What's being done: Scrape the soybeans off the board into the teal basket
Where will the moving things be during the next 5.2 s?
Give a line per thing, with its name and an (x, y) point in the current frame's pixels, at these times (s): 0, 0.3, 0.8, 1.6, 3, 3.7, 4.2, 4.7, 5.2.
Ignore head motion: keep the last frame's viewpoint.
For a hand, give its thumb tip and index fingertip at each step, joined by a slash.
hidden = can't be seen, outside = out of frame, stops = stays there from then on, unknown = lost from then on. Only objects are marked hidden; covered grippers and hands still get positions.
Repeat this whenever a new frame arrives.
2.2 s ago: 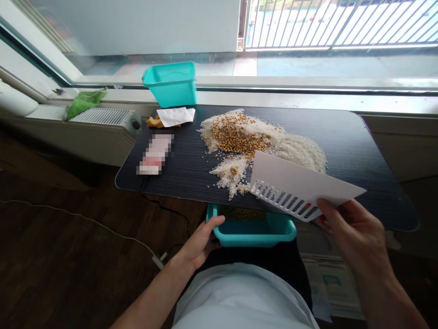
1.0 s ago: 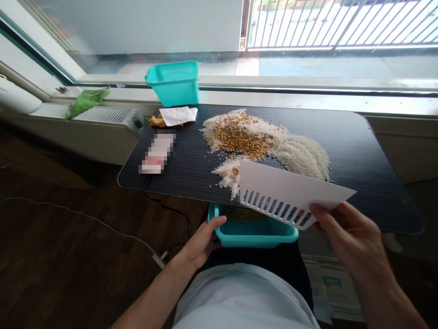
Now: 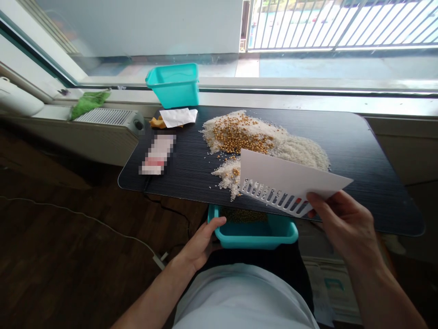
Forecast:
white slotted plastic scraper: (285, 182) (281, 186) (288, 184) (300, 180) (354, 156) (276, 176) (281, 192) (302, 180) (274, 160)
teal plastic basket with beans: (253, 228) (252, 228) (251, 228) (251, 228) (261, 234) (250, 230) stops
left hand: (225, 216)/(227, 217) (225, 216)/(226, 217) (224, 217)/(226, 218) (224, 217)/(226, 219) (235, 214)/(238, 217) (221, 216)/(225, 214) stops

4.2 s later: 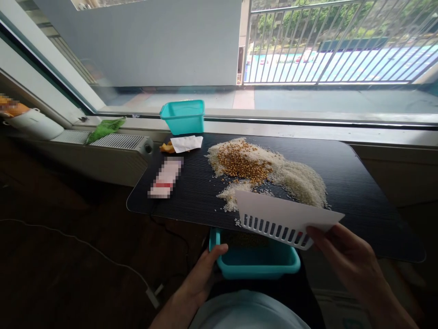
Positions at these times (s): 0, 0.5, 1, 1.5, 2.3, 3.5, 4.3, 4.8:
white slotted plastic scraper: (283, 218) (302, 204) (274, 185) (268, 192) (278, 204) (263, 214) (287, 202) (287, 206)
right hand: (303, 226)/(300, 221) (314, 218)/(317, 218) (290, 196)/(292, 196) (286, 202)/(286, 203) (298, 215)/(296, 214) (285, 225)/(283, 219) (306, 212)/(307, 210) (304, 216)/(304, 212)

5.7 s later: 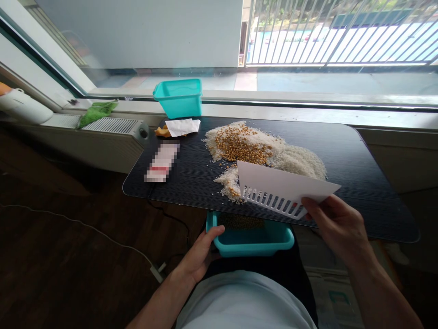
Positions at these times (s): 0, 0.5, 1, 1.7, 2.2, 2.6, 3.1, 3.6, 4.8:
white slotted plastic scraper: (281, 189) (279, 194) (291, 183) (271, 182) (284, 197) (279, 202) (278, 185) (285, 177) (274, 179)
right hand: (300, 200)/(300, 196) (298, 204)/(298, 198) (304, 195)/(306, 194) (292, 193)/(292, 192) (303, 207)/(304, 200) (299, 208)/(300, 202) (292, 196)/(294, 196) (300, 189)/(304, 189) (291, 190)/(292, 186)

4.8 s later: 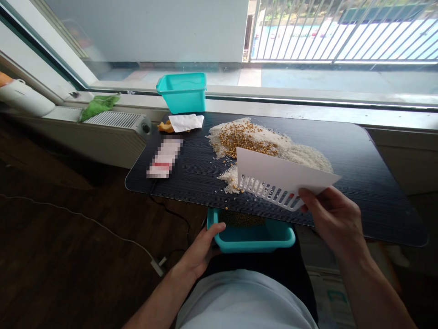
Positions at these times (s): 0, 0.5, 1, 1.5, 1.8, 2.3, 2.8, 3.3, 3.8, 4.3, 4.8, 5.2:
white slotted plastic scraper: (281, 178) (280, 178) (282, 185) (239, 190) (224, 192) (300, 192) (286, 174) (273, 180) (271, 173) (269, 171) stops
teal plastic basket with beans: (251, 232) (242, 229) (233, 226) (219, 222) (212, 223) (240, 227) (240, 227) (237, 221) (243, 221) stops
left hand: (225, 222)/(226, 219) (219, 219)/(220, 218) (211, 216)/(212, 217) (195, 216)/(199, 215) (188, 220)/(192, 218) (214, 226)/(215, 223) (212, 217)/(217, 223) (210, 211)/(217, 214) (213, 213)/(224, 213) (219, 215)/(228, 209) stops
right hand: (298, 190)/(299, 186) (298, 189)/(298, 188) (302, 195)/(304, 191) (256, 197)/(254, 191) (245, 198)/(244, 195) (312, 214)/(313, 207) (298, 190)/(299, 188) (290, 190)/(289, 187) (289, 181)/(286, 174) (288, 179)/(285, 168) unknown

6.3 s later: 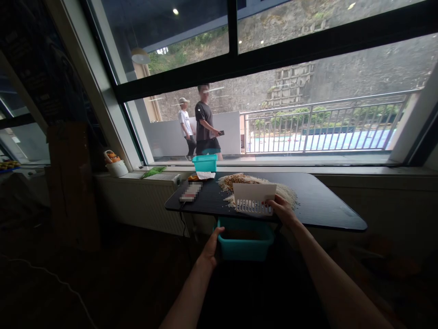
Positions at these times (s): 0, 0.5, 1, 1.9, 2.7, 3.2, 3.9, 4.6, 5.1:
white slotted plastic scraper: (253, 198) (252, 199) (251, 200) (260, 190) (249, 193) (252, 194) stops

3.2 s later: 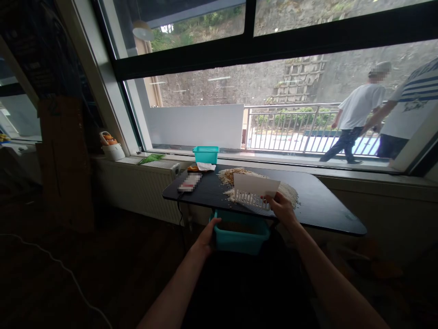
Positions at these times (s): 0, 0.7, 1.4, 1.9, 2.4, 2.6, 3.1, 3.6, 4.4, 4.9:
white slotted plastic scraper: (254, 190) (252, 190) (251, 194) (252, 193) (249, 184) (243, 185) (228, 186) (236, 191) (269, 183) (262, 192)
teal plastic basket with beans: (240, 233) (240, 233) (239, 232) (238, 232) (234, 231) (232, 231) (215, 227) (215, 229) (240, 236) hidden
left hand: (222, 218)/(227, 220) (221, 218)/(228, 220) (221, 218)/(226, 219) (219, 217)/(224, 219) (215, 217)/(221, 220) (214, 217)/(220, 219) (198, 215)/(203, 214) (196, 217)/(200, 218) (221, 219)/(229, 223) unknown
right hand: (264, 193)/(263, 190) (262, 193)/(262, 190) (261, 196)/(261, 195) (264, 195)/(263, 193) (255, 185)/(256, 182) unknown

